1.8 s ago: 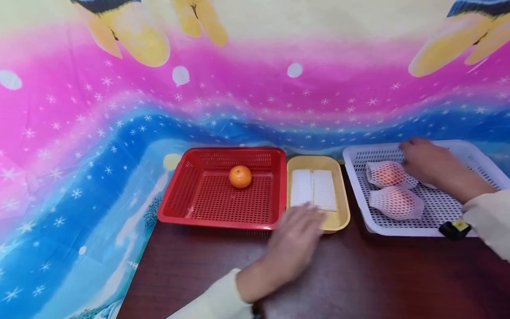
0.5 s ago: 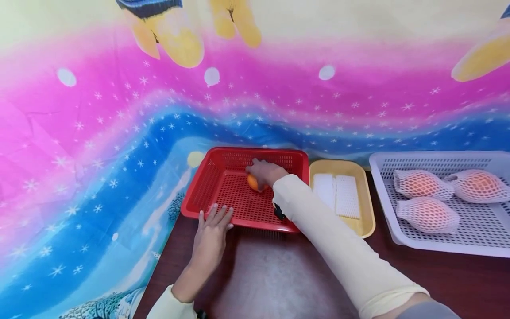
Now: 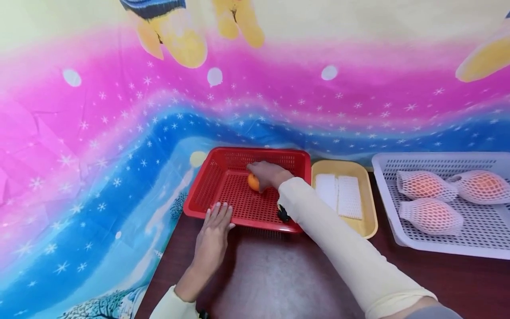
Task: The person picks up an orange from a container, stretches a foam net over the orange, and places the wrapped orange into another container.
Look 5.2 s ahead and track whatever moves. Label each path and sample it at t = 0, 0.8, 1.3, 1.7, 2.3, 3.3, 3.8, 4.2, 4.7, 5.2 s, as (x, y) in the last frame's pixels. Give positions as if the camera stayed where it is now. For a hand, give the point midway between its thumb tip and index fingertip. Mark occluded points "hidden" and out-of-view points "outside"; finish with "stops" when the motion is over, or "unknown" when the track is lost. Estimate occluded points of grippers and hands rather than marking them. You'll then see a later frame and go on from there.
orange: (257, 182) (277, 170) (325, 199) (342, 233) (353, 268) (346, 273) stops
white foam net sleeve: (326, 191) (326, 191) (326, 191) (326, 191) (326, 191) (326, 191) (326, 191) (332, 195) (329, 193) (336, 187)
left hand: (234, 216) (235, 216) (262, 212) (335, 232) (353, 269) (348, 275) stops
right hand: (255, 181) (274, 171) (321, 201) (340, 236) (352, 272) (344, 274) (338, 193) (333, 189) (325, 190) (332, 186)

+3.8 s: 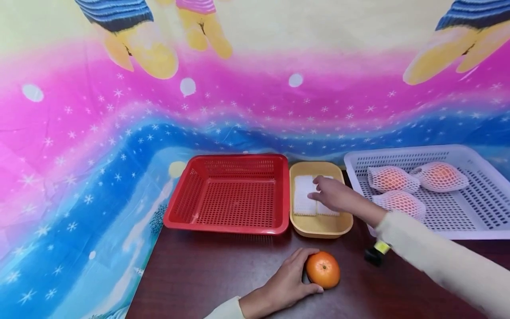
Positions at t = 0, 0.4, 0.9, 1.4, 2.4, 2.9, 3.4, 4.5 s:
white foam net sleeve: (304, 195) (304, 194) (301, 193) (306, 187) (331, 202) (325, 216) (320, 220) (323, 226)
left hand: (325, 271) (325, 271) (325, 271) (325, 271) (323, 263) (314, 219) (315, 220) (322, 218)
right hand: (314, 192) (310, 188) (302, 190) (308, 186) (335, 199) (331, 216) (326, 222) (322, 231)

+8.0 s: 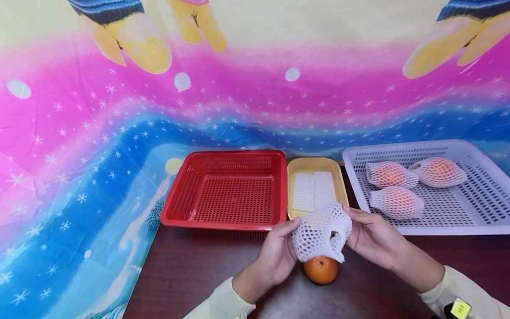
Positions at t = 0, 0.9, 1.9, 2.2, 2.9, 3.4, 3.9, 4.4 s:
orange: (320, 266) (322, 264) (322, 263) (323, 263) (324, 262) (327, 261) (323, 251) (317, 237)
white foam net sleeve: (321, 233) (323, 262) (322, 262) (323, 263) (324, 262) (327, 262) (324, 249) (318, 238)
left hand: (305, 219) (308, 245) (309, 248) (310, 249) (309, 249) (312, 243) (325, 244) (316, 230)
right hand: (341, 211) (333, 247) (333, 245) (335, 242) (333, 238) (331, 241) (330, 245) (334, 244)

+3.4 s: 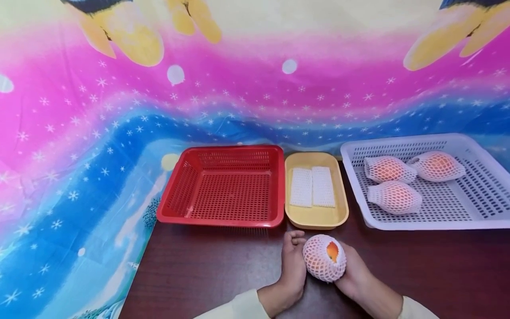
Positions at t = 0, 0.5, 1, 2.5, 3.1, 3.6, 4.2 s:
orange: (324, 257) (321, 248) (314, 234) (324, 247) (443, 187) (447, 193) (452, 199)
white foam net sleeve: (324, 258) (322, 246) (315, 234) (325, 244) (439, 186) (443, 192) (448, 198)
left hand: (309, 240) (323, 240) (313, 227) (326, 242) (380, 241) (394, 224) (394, 224)
right hand: (329, 237) (328, 241) (332, 240) (330, 245) (445, 191) unknown

